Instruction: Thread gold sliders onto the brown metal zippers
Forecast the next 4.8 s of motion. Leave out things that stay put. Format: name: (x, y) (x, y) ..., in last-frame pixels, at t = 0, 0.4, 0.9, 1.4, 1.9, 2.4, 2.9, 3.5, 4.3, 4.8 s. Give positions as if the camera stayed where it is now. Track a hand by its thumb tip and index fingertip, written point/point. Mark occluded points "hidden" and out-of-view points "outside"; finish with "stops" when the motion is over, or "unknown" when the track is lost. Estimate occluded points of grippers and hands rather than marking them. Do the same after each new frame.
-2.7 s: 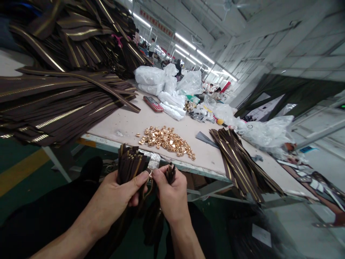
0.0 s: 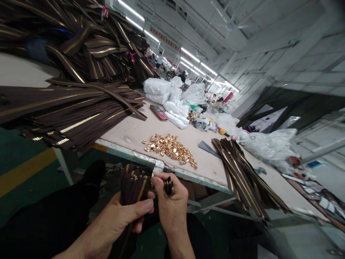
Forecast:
bundle of brown zippers without sliders: (134, 194) (136, 198) (137, 198) (132, 194) (134, 194) (131, 182) (136, 178) (136, 175) (138, 177) (141, 189)
bundle of brown zippers with gold sliders: (168, 194) (169, 207) (174, 208) (169, 214) (171, 215) (170, 212) (167, 206) (168, 201) (165, 181) (170, 191)
brown metal zipper: hidden hidden (154, 208) (143, 223) (147, 226) (143, 226) (144, 221) (146, 213) (153, 191) (159, 196)
left hand: (155, 198)/(152, 196) (158, 209)/(154, 208) (160, 209)/(153, 211) (154, 193)/(138, 216) (154, 194)/(132, 222) (154, 186)/(141, 209) (159, 186)/(155, 198) (157, 183)/(149, 193) (159, 173)/(146, 190) (160, 189)/(150, 206)
right hand: (157, 178)/(154, 181) (151, 196)/(154, 195) (154, 195)/(159, 200) (154, 199)/(154, 205) (157, 198)/(156, 203) (164, 190)/(160, 200) (159, 188)/(159, 198) (158, 182)/(161, 190) (168, 156)/(168, 161) (164, 170)/(161, 177)

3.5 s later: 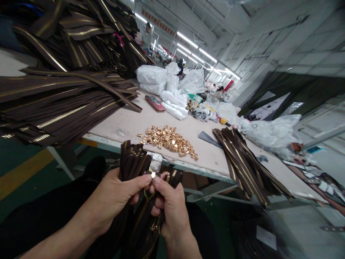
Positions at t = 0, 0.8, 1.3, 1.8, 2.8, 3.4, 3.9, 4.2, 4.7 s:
bundle of brown zippers without sliders: (131, 170) (132, 172) (137, 184) (131, 180) (128, 184) (132, 195) (121, 187) stops
bundle of brown zippers with gold sliders: (166, 196) (163, 174) (168, 185) (174, 170) (162, 198) (169, 200) (170, 207) (161, 217) (165, 208)
brown metal zipper: (142, 209) (151, 186) (155, 191) hidden hidden hidden hidden hidden hidden
brown metal zipper: hidden hidden hidden hidden hidden hidden (142, 213) (139, 218) (139, 221)
left hand: (154, 177)/(146, 188) (155, 167)/(143, 185) (158, 184)/(148, 200) (151, 177)/(147, 196) (151, 181)/(150, 188) (156, 206)/(150, 214) (149, 185)/(143, 188) (147, 183)/(126, 214) (150, 187)/(127, 217)
right hand: (154, 176)/(159, 184) (166, 148)/(165, 153) (161, 163)/(158, 171) (172, 151)/(172, 153) (150, 182)/(148, 184) (145, 190)/(154, 194) (155, 186)/(153, 189) (150, 199)/(145, 199) (146, 194)/(150, 197)

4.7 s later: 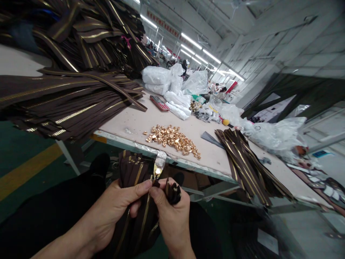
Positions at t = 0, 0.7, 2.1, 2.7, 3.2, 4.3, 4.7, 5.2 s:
bundle of brown zippers without sliders: (131, 180) (134, 171) (136, 168) (142, 177) (136, 174) (135, 180) (134, 180) (137, 187)
bundle of brown zippers with gold sliders: (169, 201) (169, 195) (165, 172) (180, 182) (177, 168) (171, 197) (160, 197) (174, 198)
brown metal zipper: (146, 212) (148, 211) (154, 182) hidden hidden hidden hidden hidden
gold zipper slider: hidden hidden hidden hidden hidden (156, 181) (157, 177) (157, 172)
left hand: (156, 182)/(134, 208) (159, 178)/(155, 190) (157, 163)/(145, 181) (162, 180)/(156, 193) (156, 176)/(150, 193) (157, 181)/(156, 191) (154, 184)/(147, 196) (159, 197)/(153, 199)
right hand: (151, 188)/(155, 192) (160, 177)/(162, 185) (165, 152)/(166, 157) (180, 152)/(177, 167) (176, 150)/(177, 150) (153, 185)/(156, 186) (153, 182)/(152, 177) (149, 187)/(152, 176)

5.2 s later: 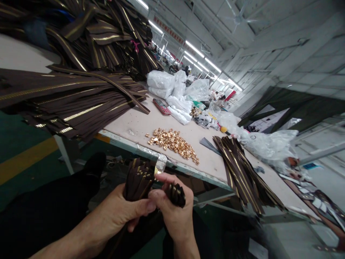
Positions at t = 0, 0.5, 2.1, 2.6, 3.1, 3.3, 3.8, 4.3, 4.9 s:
bundle of brown zippers without sliders: (137, 189) (138, 188) (137, 173) (139, 172) (141, 172) (142, 175) (143, 167) (140, 177) (131, 175)
bundle of brown zippers with gold sliders: (174, 201) (174, 204) (167, 201) (168, 198) (169, 196) (167, 197) (173, 170) (175, 180) (168, 174)
brown metal zipper: hidden (148, 201) (146, 214) (147, 211) (150, 203) (151, 197) (158, 179) hidden hidden
left hand: (159, 199)/(152, 201) (159, 203)/(154, 201) (160, 181)/(151, 193) unknown
right hand: (151, 189)/(154, 178) (152, 196)/(157, 197) (161, 182)/(160, 192) (160, 180)/(159, 189) (160, 172)/(161, 181) (161, 170)/(162, 179) (174, 138)/(175, 149) (171, 150)/(174, 162) (163, 152)/(166, 162)

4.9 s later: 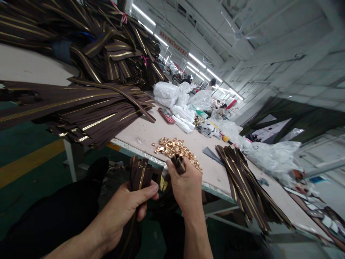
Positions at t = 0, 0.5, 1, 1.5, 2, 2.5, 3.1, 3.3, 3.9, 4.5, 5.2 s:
bundle of brown zippers without sliders: (139, 183) (145, 192) (143, 189) (145, 190) (145, 191) (147, 192) (149, 199) (138, 193) (141, 192) (140, 191) (144, 184)
bundle of brown zippers with gold sliders: (174, 183) (178, 207) (176, 206) (175, 210) (173, 210) (176, 204) (181, 221) (181, 218) (174, 226) (176, 218) (175, 211)
brown metal zipper: hidden hidden hidden hidden hidden hidden (156, 210) (152, 220) (150, 228) (153, 229) (153, 229)
left hand: (162, 183)/(156, 191) (167, 194)/(162, 204) (162, 188)/(159, 203) (166, 193)/(158, 201) (164, 192)/(158, 206) (168, 197)/(159, 205) (171, 220)/(165, 219) (160, 191)/(156, 205) (160, 193)/(137, 222) (163, 194)/(150, 210) (166, 194)/(157, 207)
right hand: (169, 161)/(172, 171) (165, 189)/(162, 197) (165, 190)/(158, 192) (165, 196)/(158, 187) (164, 194)/(157, 187) (165, 187)/(165, 180) (163, 205)/(166, 207) (170, 198)/(166, 194) (161, 209)/(157, 210) (163, 201)/(161, 204) (167, 194)/(167, 200)

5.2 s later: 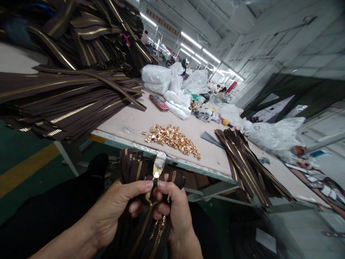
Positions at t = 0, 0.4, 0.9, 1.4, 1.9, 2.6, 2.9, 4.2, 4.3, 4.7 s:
bundle of brown zippers without sliders: (132, 176) (133, 174) (133, 174) (138, 174) (137, 168) (140, 179) (140, 179) (139, 179) (139, 179) (136, 180)
bundle of brown zippers with gold sliders: (169, 199) (168, 199) (169, 198) (172, 196) (172, 169) (193, 183) (184, 171) (180, 172) (180, 172) (183, 176)
brown metal zipper: (146, 219) (146, 217) (147, 215) (151, 199) (156, 179) hidden hidden hidden hidden hidden
left hand: (157, 183)/(149, 197) (158, 182)/(151, 194) (159, 181)/(150, 195) (157, 172)/(140, 196) (161, 166)/(151, 181) (159, 181)/(152, 198) (158, 179)/(152, 198) (159, 181)/(153, 197) (158, 181)/(152, 196) (157, 181)/(153, 199)
right hand: (160, 183)/(162, 189) (160, 180)/(162, 186) (158, 181)/(160, 187) (160, 170)/(163, 178) (171, 137)/(173, 147) (189, 153)/(187, 158) (185, 154)/(184, 152) (181, 150)/(181, 151) (182, 150)/(183, 150) (180, 153)/(182, 155)

